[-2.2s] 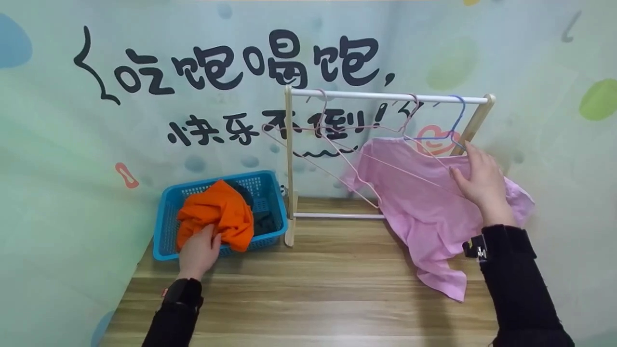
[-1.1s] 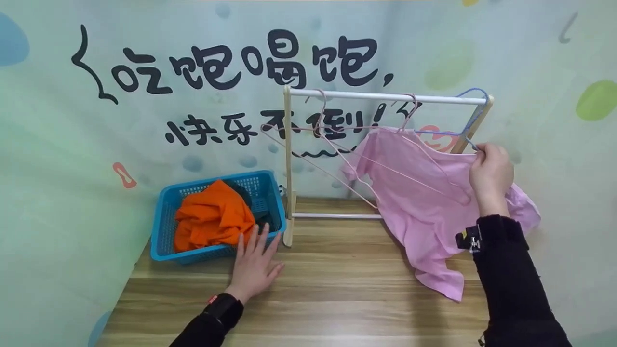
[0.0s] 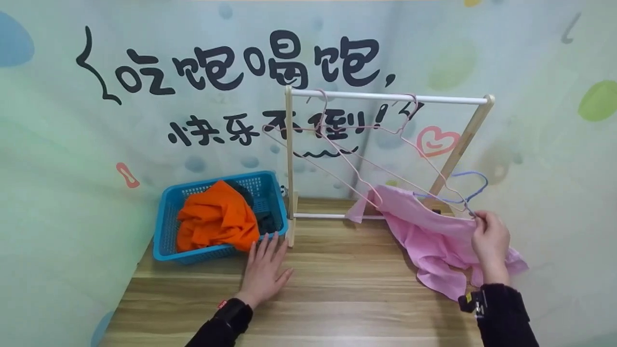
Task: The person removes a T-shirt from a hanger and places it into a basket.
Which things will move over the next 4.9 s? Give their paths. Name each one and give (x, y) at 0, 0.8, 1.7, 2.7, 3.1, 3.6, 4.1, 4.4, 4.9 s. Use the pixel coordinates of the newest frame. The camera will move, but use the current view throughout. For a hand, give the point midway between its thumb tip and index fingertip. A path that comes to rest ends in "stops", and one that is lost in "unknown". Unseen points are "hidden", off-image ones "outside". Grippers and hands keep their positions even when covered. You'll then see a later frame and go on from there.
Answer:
pink T-shirt: (436, 237) (410, 238) (364, 256) (360, 259) (359, 259) (358, 261) stops
blue wire hanger: (446, 206) (422, 238) (371, 255) (379, 252) (381, 246) (363, 252) (360, 251) (358, 251) (356, 247)
left hand: (288, 248) (305, 249) (320, 255) (308, 256) (306, 256) (313, 248) (316, 252) (308, 251) (297, 245)
right hand: (476, 209) (445, 241) (393, 243) (392, 240) (400, 234) (381, 238) (374, 237) (380, 240) (390, 239)

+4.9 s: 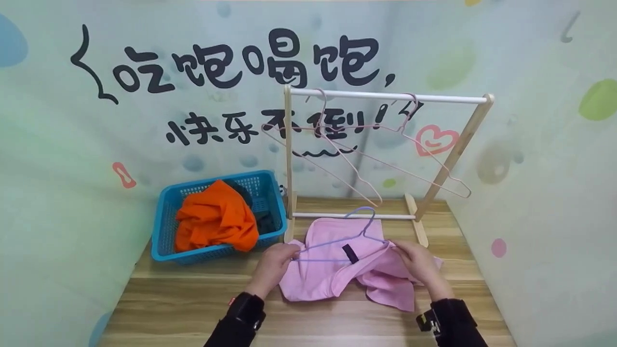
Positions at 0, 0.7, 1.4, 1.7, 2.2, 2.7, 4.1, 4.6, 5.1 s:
blue wire hanger: (355, 247) (333, 240) (341, 235) (353, 232) (419, 169) (409, 158) (377, 149) stops
left hand: (297, 245) (269, 243) (278, 238) (284, 229) (282, 232) (292, 248) (331, 271) (329, 279) (323, 289)
right hand: (389, 238) (431, 220) (397, 228) (412, 226) (469, 199) (460, 186) (427, 175) (431, 200) (420, 225)

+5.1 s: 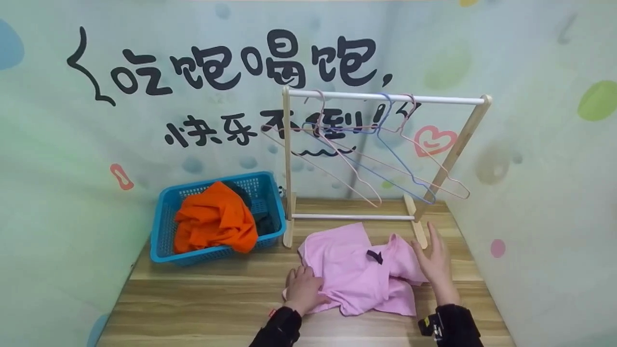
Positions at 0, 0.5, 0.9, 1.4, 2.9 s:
pink T-shirt: (359, 273) (356, 273) (354, 271) (315, 244) (237, 205)
left hand: (323, 290) (321, 280) (315, 263) (276, 198) (252, 212)
right hand: (420, 225) (417, 233) (417, 232) (419, 233) (413, 237)

